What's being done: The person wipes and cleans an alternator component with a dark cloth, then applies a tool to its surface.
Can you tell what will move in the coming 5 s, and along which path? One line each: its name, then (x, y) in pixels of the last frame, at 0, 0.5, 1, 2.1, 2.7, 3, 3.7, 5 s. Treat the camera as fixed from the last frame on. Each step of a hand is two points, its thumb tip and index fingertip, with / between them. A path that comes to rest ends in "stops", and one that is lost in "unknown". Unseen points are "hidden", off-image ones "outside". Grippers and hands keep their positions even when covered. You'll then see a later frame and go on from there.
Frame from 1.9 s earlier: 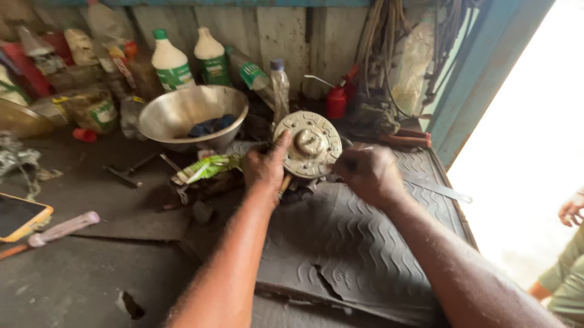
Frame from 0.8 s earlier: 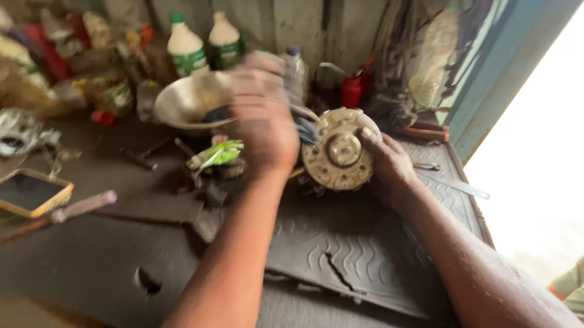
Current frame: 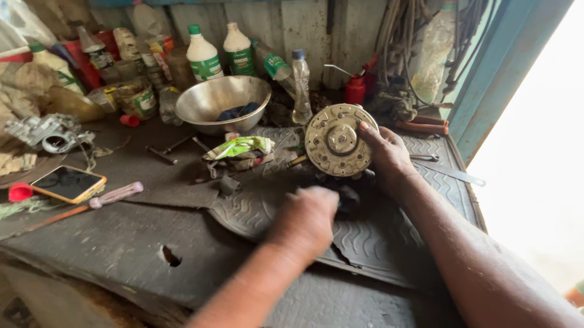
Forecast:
round silver metal alternator component: (339, 142) (334, 162) (326, 164) (342, 171) (352, 172) (349, 172) (343, 179) (349, 175)
dark blue cloth: (339, 196) (279, 162) (361, 163) (392, 174) (353, 193) (405, 175) (371, 201) (385, 186)
left hand: (326, 204)/(332, 203) (283, 114)/(286, 108) (337, 181)/(304, 133) (322, 193)/(315, 147) (333, 209)/(328, 141) (346, 220)/(328, 138) (353, 218)/(336, 150) (347, 217)/(338, 148)
right hand: (361, 122)/(355, 128) (350, 130)/(357, 119) (369, 140)/(358, 125) (404, 146)/(397, 133) (369, 225)/(358, 219) (413, 139)/(409, 122) (360, 165)/(358, 152) (399, 176)/(384, 159)

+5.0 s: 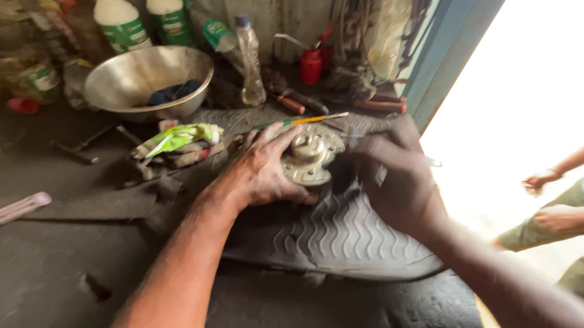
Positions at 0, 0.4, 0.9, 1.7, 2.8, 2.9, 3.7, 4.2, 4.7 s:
round silver metal alternator component: (307, 159) (302, 165) (307, 163) (310, 156) (272, 170) (272, 170) (285, 147) (287, 151) (288, 141)
dark blue cloth: (347, 173) (319, 173) (339, 152) (335, 174) (369, 193) (367, 194) (318, 194) (300, 111) (368, 99)
left hand: (307, 205)/(293, 127) (302, 211)/(299, 129) (292, 209)/(300, 134) (318, 189)/(291, 114) (238, 131)/(250, 116) (237, 121)/(243, 113) (275, 150)/(263, 99) (307, 147)/(281, 117) (311, 141)/(278, 108)
right hand: (362, 160)/(345, 142) (342, 175)/(307, 168) (350, 161)/(335, 154) (334, 201)/(323, 191) (390, 177)/(376, 174) (392, 178)/(378, 173) (325, 190)/(323, 166) (318, 102)/(317, 81) (399, 41)/(379, 57)

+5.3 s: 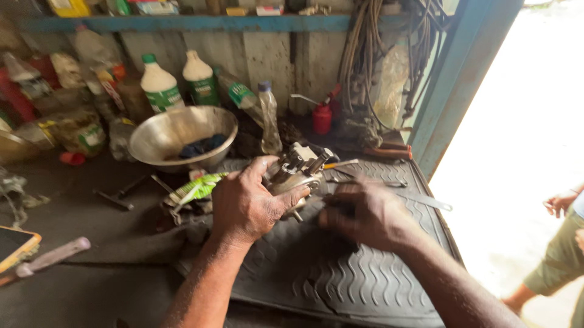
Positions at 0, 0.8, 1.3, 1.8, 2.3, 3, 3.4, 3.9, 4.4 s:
round silver metal alternator component: (297, 177) (309, 179) (312, 179) (311, 182) (310, 186) (309, 183) (303, 178) (287, 179) (293, 168)
dark blue cloth: (336, 214) (337, 220) (337, 220) (337, 220) (337, 220) (337, 220) (337, 220) (298, 177) (365, 144)
left hand: (308, 186)/(282, 158) (321, 200)/(300, 166) (321, 200)/(300, 165) (323, 203)/(303, 168) (318, 206)/(300, 170) (319, 203)/(301, 167) (311, 194)/(288, 157) (301, 183)/(293, 160) (304, 185)/(287, 154)
right hand: (328, 214)/(332, 193) (349, 174)/(350, 171) (347, 181)/(342, 163) (345, 175)/(348, 176) (337, 178)/(346, 176) (341, 177)/(354, 185) (336, 191)/(353, 204) (323, 190)/(307, 172) (399, 135)/(396, 132)

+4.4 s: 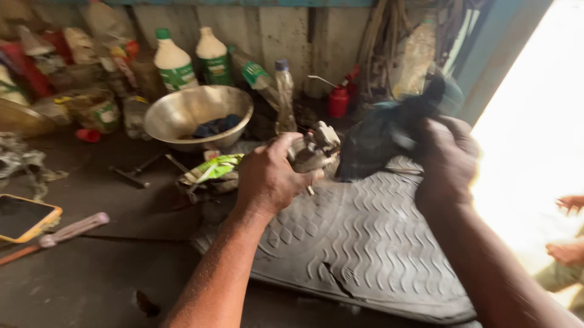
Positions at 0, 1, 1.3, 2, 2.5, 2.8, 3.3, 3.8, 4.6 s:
round silver metal alternator component: (310, 155) (303, 156) (290, 155) (305, 168) (297, 164) (295, 164) (300, 163) (289, 165) (297, 171)
dark blue cloth: (388, 132) (330, 162) (332, 178) (353, 169) (347, 164) (357, 149) (342, 157) (346, 168) hidden
left hand: (320, 172)/(304, 140) (309, 171)/(292, 137) (290, 165)/(269, 137) (304, 196)/(300, 150) (293, 187)/(284, 146) (296, 187)/(286, 145) (307, 186)/(297, 147) (283, 150)/(271, 137) (295, 152)/(270, 144)
right hand: (422, 125)/(420, 121) (351, 164)/(347, 156) (358, 174)/(352, 165) (355, 162)/(350, 160) (348, 157)/(344, 154) (352, 150)/(347, 139) (343, 149)/(339, 137) (355, 163)/(355, 162) (313, 191)/(325, 182)

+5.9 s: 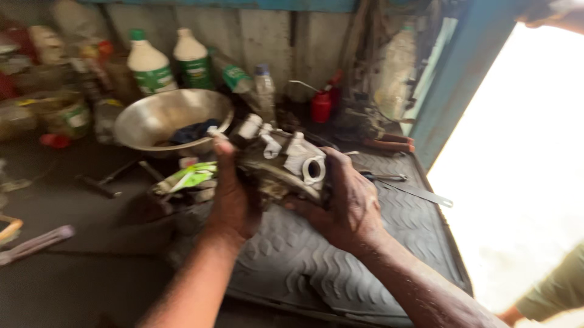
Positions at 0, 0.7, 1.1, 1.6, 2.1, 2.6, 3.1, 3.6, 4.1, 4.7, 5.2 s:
round silver metal alternator component: (283, 164) (280, 183) (276, 181) (276, 185) (280, 172) (285, 181) (282, 187) (280, 187) (284, 180) (278, 176) (270, 183)
dark blue cloth: hidden hidden hidden hidden hidden hidden hidden hidden (334, 187) (336, 198) (236, 182)
left hand: (218, 142)/(269, 132) (220, 148)/(241, 145) (215, 145)/(243, 143) (218, 143)/(252, 140) (209, 149)/(254, 139) (234, 144)/(267, 150) (230, 145)/(256, 148) (231, 145)/(257, 149) (228, 143)/(242, 144) (229, 139)/(240, 142) (238, 139)/(246, 141)
right hand: (292, 204)/(324, 149) (279, 245)/(304, 142) (296, 223)/(315, 146) (299, 211)/(301, 164) (314, 179)/(310, 149) (326, 174)/(331, 151) (285, 221)/(293, 171) (281, 222)/(288, 172) (340, 201)/(342, 190) (343, 193)/(343, 181) (267, 176)/(255, 166)

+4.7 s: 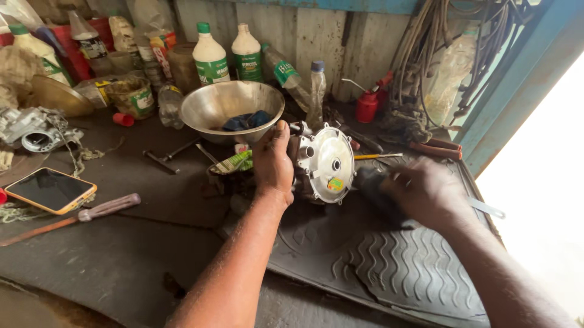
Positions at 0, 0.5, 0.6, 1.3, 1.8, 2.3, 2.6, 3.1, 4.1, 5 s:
round silver metal alternator component: (324, 164) (314, 171) (318, 168) (331, 157) (320, 160) (324, 154) (329, 152) (320, 166) (319, 163) (376, 208)
dark blue cloth: (379, 191) (292, 163) (293, 158) (345, 208) (320, 181) (323, 207) (324, 207) (346, 180) (349, 185) (441, 169)
left hand: (282, 124)/(290, 128) (289, 125)/(294, 127) (287, 124)/(293, 127) (295, 125)/(304, 135) (287, 125)/(295, 139) (297, 126)/(306, 145) (297, 126)/(308, 138) (288, 129)/(298, 139) (272, 130)/(280, 124) (364, 241)/(365, 192)
right hand: (387, 187)/(388, 176) (323, 161)/(313, 150) (320, 159)/(311, 149) (343, 190)/(346, 193) (324, 169)/(322, 157) (316, 176)/(315, 167) (327, 168)/(325, 162) (354, 146)/(354, 128) (373, 199)/(360, 193) (465, 169)/(460, 154)

